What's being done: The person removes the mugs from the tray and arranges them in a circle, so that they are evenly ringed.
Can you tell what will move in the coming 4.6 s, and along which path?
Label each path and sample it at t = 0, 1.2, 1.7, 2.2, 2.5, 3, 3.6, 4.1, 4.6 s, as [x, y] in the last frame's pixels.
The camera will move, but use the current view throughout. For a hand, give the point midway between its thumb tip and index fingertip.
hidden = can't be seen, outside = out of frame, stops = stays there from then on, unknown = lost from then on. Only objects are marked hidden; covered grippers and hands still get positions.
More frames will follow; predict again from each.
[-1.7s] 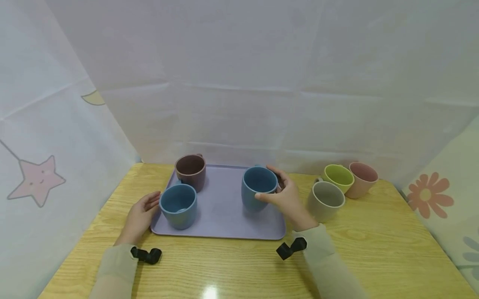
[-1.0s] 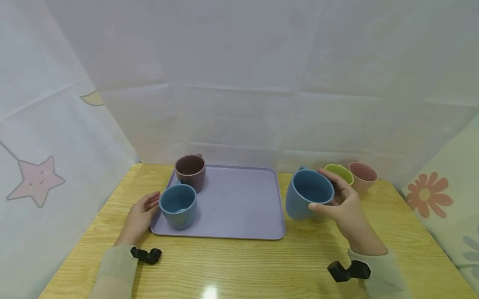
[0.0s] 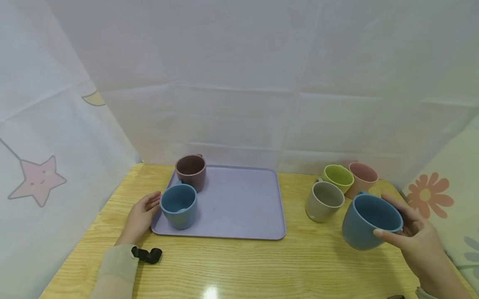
blue mug: [370, 222] [357, 222] stops
right hand: [374, 212] [360, 215] [359, 215] [358, 216] [359, 216] [368, 205] [326, 189] [272, 188] [227, 193]

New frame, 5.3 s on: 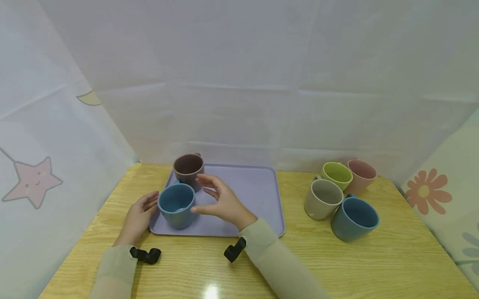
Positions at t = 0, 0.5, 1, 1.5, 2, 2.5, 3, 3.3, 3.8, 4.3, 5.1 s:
blue mug: [177, 206] [177, 206] [177, 206] [177, 206] [177, 207] [184, 208] [200, 208] [210, 207] [225, 203] [250, 194] [310, 173]
right hand: [189, 192] [175, 192] [168, 195] [169, 196] [169, 197] [175, 197] [191, 198] [201, 196] [218, 193] [243, 183] [307, 160]

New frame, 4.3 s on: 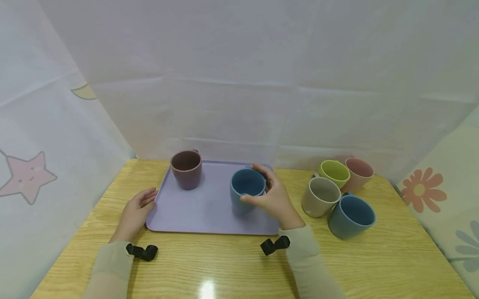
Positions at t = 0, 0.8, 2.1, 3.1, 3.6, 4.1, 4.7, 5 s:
blue mug: [248, 191] [308, 171] [391, 182] [386, 191] [384, 194] stops
right hand: [241, 180] [306, 158] [391, 166] [388, 178] [384, 181] stops

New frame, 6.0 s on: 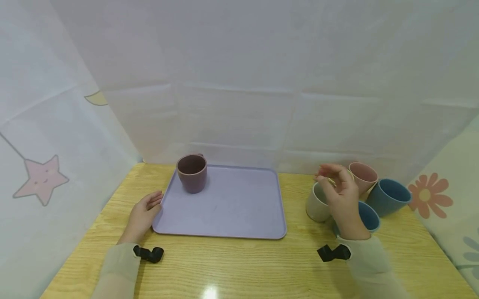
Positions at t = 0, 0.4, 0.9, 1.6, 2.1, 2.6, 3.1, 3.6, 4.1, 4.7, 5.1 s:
brown mug: [192, 174] [192, 174] [192, 174] [192, 174] [192, 174] [193, 173] [192, 173] [195, 177] [201, 183] [217, 191] [231, 193]
right hand: [313, 172] [273, 177] [235, 178] [206, 172] [193, 166] [187, 165] [187, 165] [190, 169] [196, 174] [212, 182] [226, 184]

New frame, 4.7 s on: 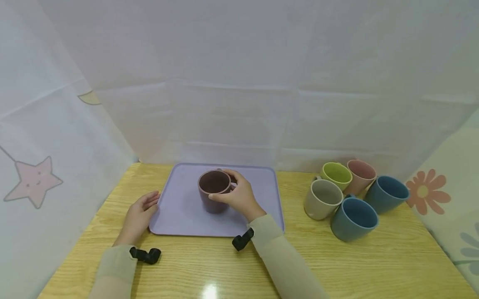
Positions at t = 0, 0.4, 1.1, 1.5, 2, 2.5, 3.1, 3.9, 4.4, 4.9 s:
brown mug: [215, 191] [228, 193] [256, 190] [269, 187] [296, 183] [337, 179] [381, 182] [406, 207] [396, 217] [393, 223]
right hand: [210, 182] [223, 184] [253, 181] [267, 179] [295, 176] [339, 171] [385, 174] [408, 194] [398, 201] [397, 210]

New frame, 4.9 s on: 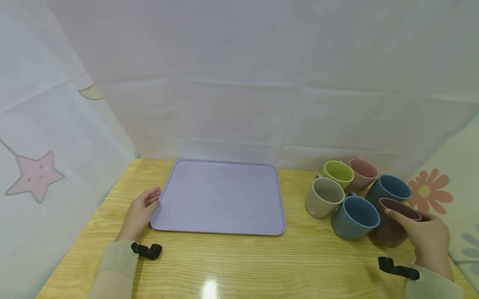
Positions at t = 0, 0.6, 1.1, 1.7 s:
right hand: [398, 210] [400, 213] [392, 218] [395, 219]

